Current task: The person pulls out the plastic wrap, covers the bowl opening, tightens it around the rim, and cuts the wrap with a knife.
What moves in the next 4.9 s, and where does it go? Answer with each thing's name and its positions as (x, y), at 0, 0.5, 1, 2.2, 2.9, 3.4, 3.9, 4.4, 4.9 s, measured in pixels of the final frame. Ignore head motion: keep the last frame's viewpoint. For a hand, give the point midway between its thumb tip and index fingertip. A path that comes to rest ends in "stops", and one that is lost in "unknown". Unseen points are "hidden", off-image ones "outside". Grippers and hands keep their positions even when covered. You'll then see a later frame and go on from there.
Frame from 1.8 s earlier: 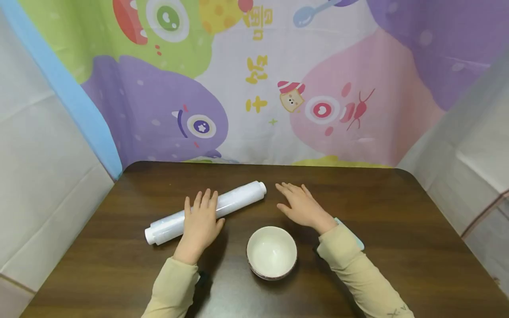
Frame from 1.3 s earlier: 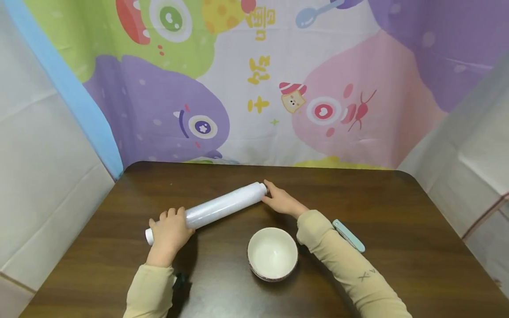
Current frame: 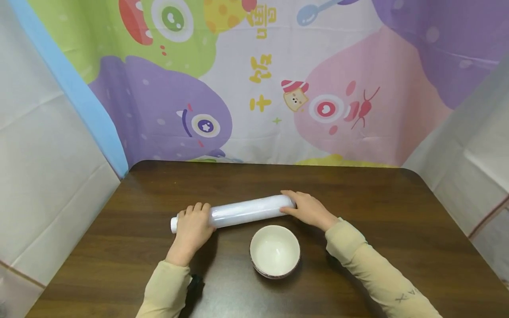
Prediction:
roll of plastic wrap: (235, 213) (257, 214) (277, 217) stops
left hand: (211, 217) (227, 211) (239, 211) (238, 213) (238, 212) (237, 213) (239, 211) (243, 211) (244, 209)
right hand: (277, 198) (297, 204) (314, 211) (297, 217) (299, 214) (294, 215) (296, 215) (292, 211) (296, 214)

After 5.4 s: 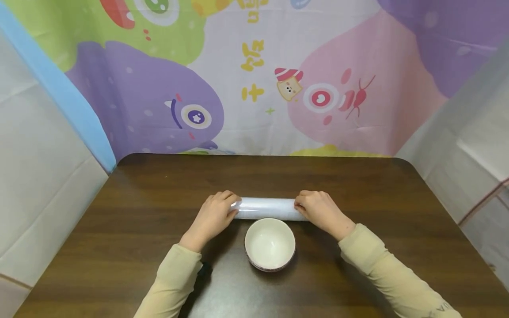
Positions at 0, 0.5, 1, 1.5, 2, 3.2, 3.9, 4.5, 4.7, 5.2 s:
left hand: (237, 204) (237, 206) (237, 206) (237, 207) (237, 209) (237, 211) (237, 211) (236, 211) (237, 210) (248, 206)
right hand: (291, 204) (290, 206) (290, 206) (298, 203) (306, 204) (310, 201) (308, 202) (306, 202) (304, 205) (305, 201)

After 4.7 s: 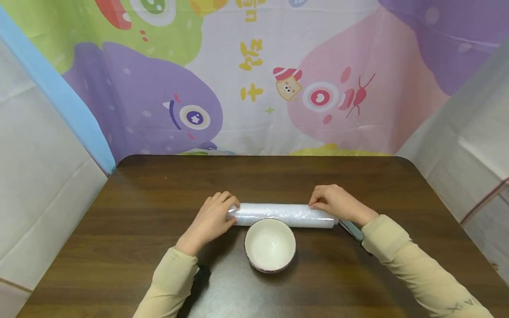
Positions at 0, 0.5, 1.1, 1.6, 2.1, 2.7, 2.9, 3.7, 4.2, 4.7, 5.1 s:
left hand: (236, 211) (248, 207) (247, 208) (248, 208) (256, 208) stops
right hand: (304, 205) (305, 201) (307, 205) (302, 208) (302, 203) (295, 206) (295, 211) (299, 210) (298, 202) (297, 212) (298, 205)

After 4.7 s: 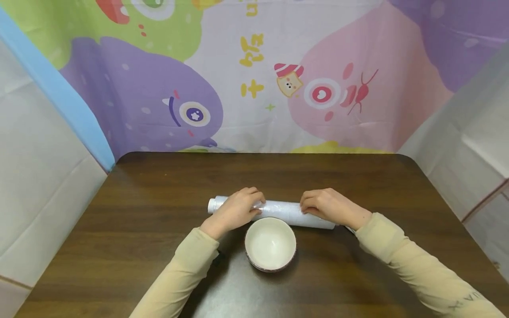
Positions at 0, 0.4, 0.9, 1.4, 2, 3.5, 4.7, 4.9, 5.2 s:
roll of plastic wrap: (273, 212) (273, 211) (274, 213) (273, 212) (274, 213) (273, 215) (270, 208) (269, 204) (268, 202)
left hand: (260, 206) (260, 205) (260, 208) (264, 206) (261, 205) (233, 206) (223, 173) (222, 165) (220, 158)
right hand: (298, 210) (299, 203) (304, 185) (297, 193) (309, 181) (309, 178) (310, 163) (311, 156) (312, 147)

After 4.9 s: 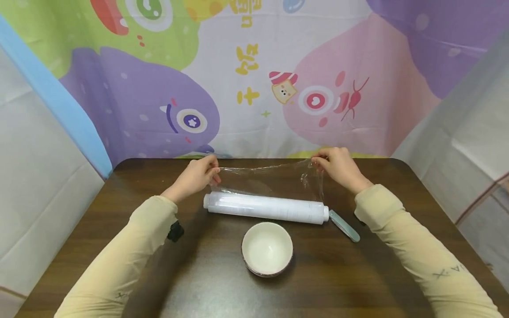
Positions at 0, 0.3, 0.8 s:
left hand: (219, 170) (217, 163) (214, 151)
right hand: (306, 160) (307, 151) (313, 137)

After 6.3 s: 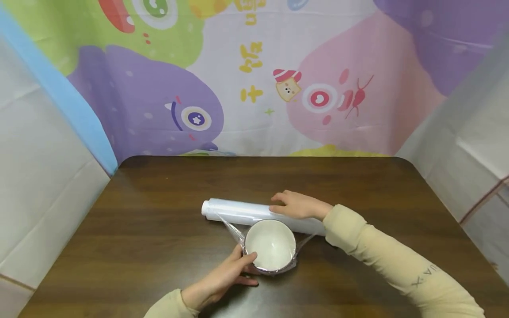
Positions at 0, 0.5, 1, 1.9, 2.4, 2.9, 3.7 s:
roll of plastic wrap: (266, 216) (267, 216) (276, 217) (302, 232) (301, 238) stops
white ceramic bowl: (270, 246) (270, 246) (270, 245) (267, 239) (262, 239) stops
left hand: (253, 242) (251, 240) (251, 238) (252, 217) (248, 214) (247, 214) (253, 208)
right hand: (267, 202) (264, 206) (274, 207) (297, 226) (297, 233) (298, 231) (336, 218)

